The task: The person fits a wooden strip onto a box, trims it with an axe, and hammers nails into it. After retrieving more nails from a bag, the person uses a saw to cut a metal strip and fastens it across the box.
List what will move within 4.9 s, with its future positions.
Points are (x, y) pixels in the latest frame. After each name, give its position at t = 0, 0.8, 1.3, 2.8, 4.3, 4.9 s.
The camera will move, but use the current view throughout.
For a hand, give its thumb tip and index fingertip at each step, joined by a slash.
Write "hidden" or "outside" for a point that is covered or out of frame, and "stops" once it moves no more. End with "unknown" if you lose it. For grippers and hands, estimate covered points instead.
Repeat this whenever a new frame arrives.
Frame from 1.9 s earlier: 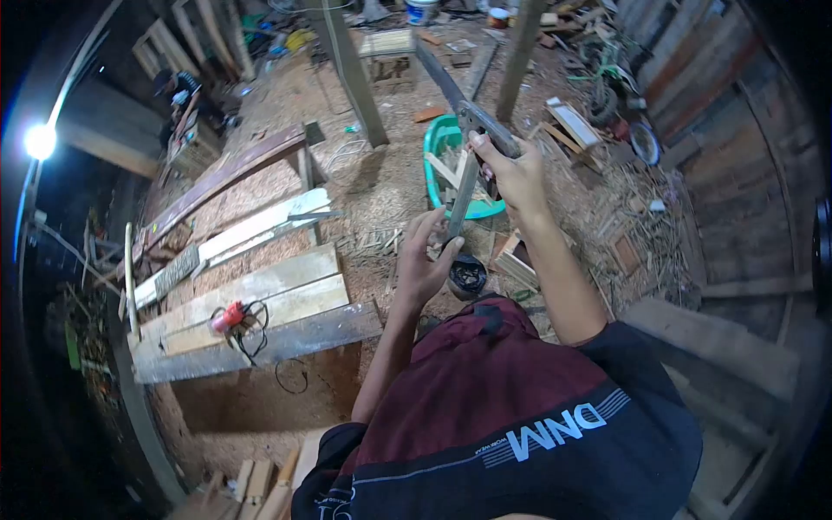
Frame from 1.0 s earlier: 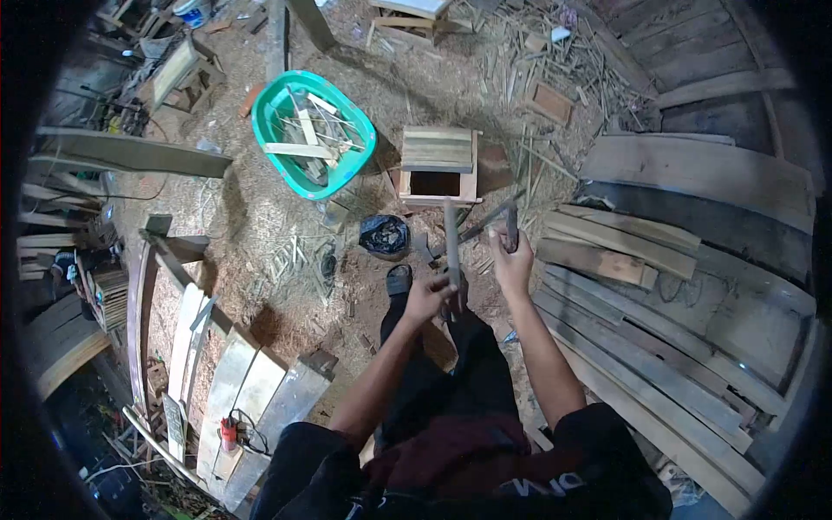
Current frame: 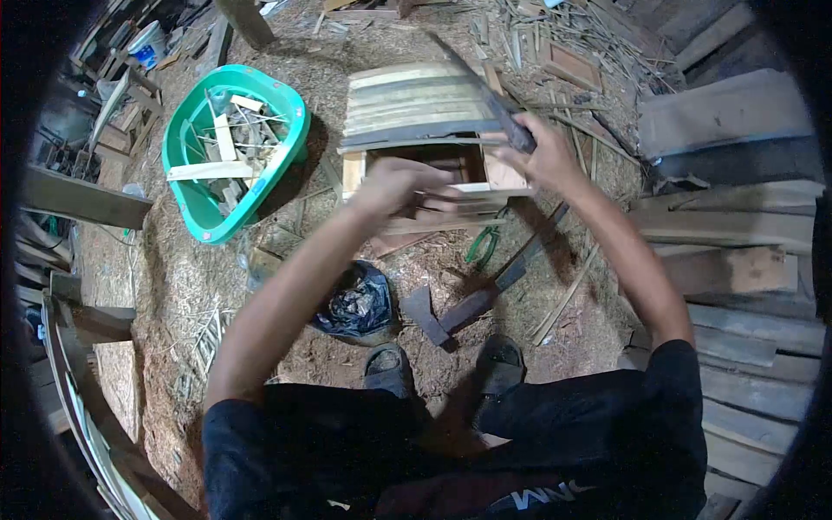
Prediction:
dark grey wooden strip: (455, 190) (422, 140) (424, 137) (423, 136) stops
hand saw with dark handle: (487, 96) (507, 96) (510, 99) (505, 102) (555, 204) (557, 232)
left hand: (443, 175)/(450, 182) (340, 151)/(343, 150) (346, 153)/(344, 147) (340, 156)/(342, 148) (419, 277)/(417, 270) (464, 276)/(471, 267)
right hand: (500, 151)/(513, 126) (503, 137)/(520, 124) (506, 141)/(520, 130) (509, 143)/(518, 135) (491, 270)/(510, 255) (516, 264)/(528, 254)

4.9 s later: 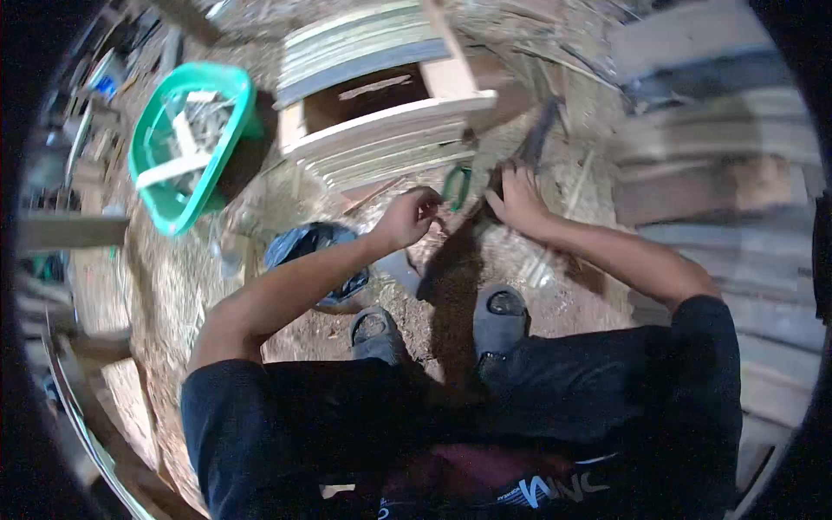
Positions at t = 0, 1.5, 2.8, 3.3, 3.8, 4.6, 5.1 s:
axe with dark handle: (422, 273) (422, 273) (422, 273) (422, 273) (422, 273) (411, 264) (421, 253)
small nail: hidden hidden hidden (326, 274) (306, 257) (371, 285) (342, 226)
left hand: (434, 213)/(441, 202) (333, 324)/(331, 300) (341, 319)/(331, 286) (336, 314)/(326, 289) (303, 275)/(306, 271) (375, 284)/(371, 287) (342, 225)/(346, 219)
right hand: (491, 192)/(504, 181) (330, 276)/(331, 269) (337, 277)/(335, 272) (326, 276)/(328, 268) (304, 253)/(304, 251) (429, 283)/(414, 261) (452, 272)/(431, 249)

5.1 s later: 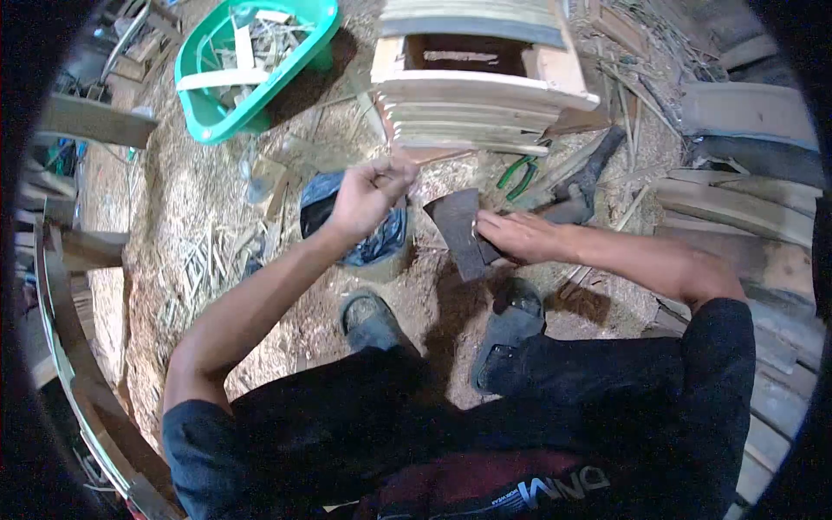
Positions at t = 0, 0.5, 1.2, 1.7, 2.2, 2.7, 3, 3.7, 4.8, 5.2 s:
axe with dark handle: (473, 233) (649, 125) (633, 93) (636, 89) (647, 56) (621, 4) (605, 1) (603, 4) (627, 15) outside
small nail: (411, 178) (566, 8) (562, 35) (564, 40) (563, 40) (560, 39) (562, 39) (561, 39) hidden hidden
left hand: (412, 178)/(416, 173) (572, 8)/(568, 9) (561, 33)/(561, 33) (562, 35)/(558, 35) (562, 39)/(560, 36) (561, 40)/(558, 35) (561, 40)/(558, 35) (560, 42)/(557, 35) (545, 43)/(539, 6) (550, 46)/(542, 9)
right hand: (499, 261)/(487, 231) (620, 134)/(633, 112) (613, 88)/(614, 92) (612, 88)/(614, 83) (633, 42)/(624, 58) (606, 25)/(624, 21) (602, 30)/(620, 20) (601, 34)/(619, 24) (611, 34)/(623, 25) (600, 13)/(613, 6)

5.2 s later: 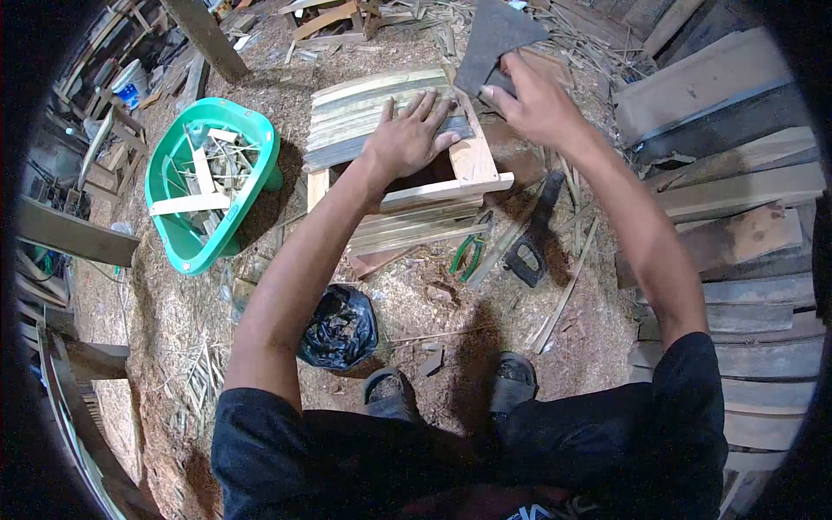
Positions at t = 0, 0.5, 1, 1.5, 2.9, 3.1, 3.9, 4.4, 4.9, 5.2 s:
axe with dark handle: (495, 56) (495, 64) (483, 87) (488, 86) (507, 75) (521, 67) (534, 56) (531, 61) (516, 78) (527, 57)
right hand: (490, 93)/(503, 77) (490, 96)/(505, 81) (490, 118)/(503, 101) (492, 119)/(507, 106) (503, 110)/(516, 100) (500, 98)/(517, 88) (502, 79)/(517, 69) (508, 81)/(524, 72) (494, 107)/(505, 95) (503, 85)/(515, 72)

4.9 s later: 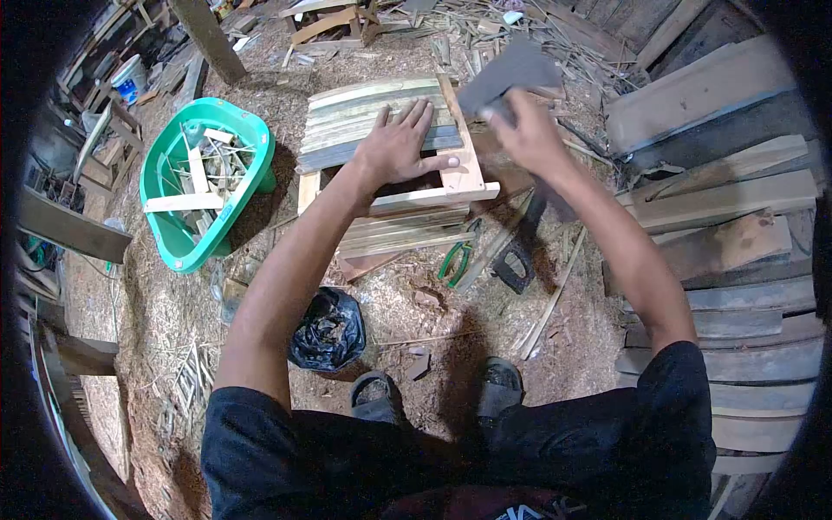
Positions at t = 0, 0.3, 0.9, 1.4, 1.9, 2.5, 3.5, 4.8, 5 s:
axe with dark handle: (506, 88) (517, 68) (479, 104) (478, 100) (488, 83) (474, 105) (413, 327) stops
right hand: (484, 116)/(495, 105) (493, 95)/(505, 82) (483, 130)/(492, 117) (483, 127)/(494, 112) (484, 116)/(498, 106) (483, 136)/(497, 125) (409, 348)/(413, 331) (344, 329)/(332, 316) (342, 322)/(339, 315)

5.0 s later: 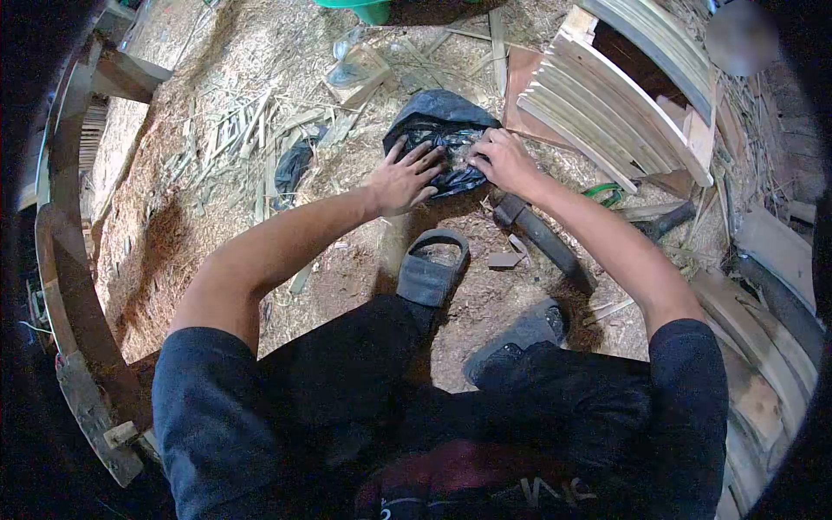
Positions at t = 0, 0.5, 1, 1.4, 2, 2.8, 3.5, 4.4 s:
small nail: hidden hidden hidden hidden (478, 149) (484, 141) (520, 128) hidden
left hand: (435, 190)/(445, 163) (433, 189)/(438, 164) (432, 191)/(441, 162) (432, 195)/(453, 169) (429, 180)/(440, 161) (478, 141)/(478, 141) (510, 126)/(508, 137) (447, 203)/(459, 181)
right hand: (473, 163)/(474, 153) (473, 144)/(474, 143) (483, 143)/(480, 141) (478, 166)/(478, 157) (480, 150)/(482, 146) (490, 148)/(483, 157) (532, 134)/(527, 127) (479, 166)/(482, 160)

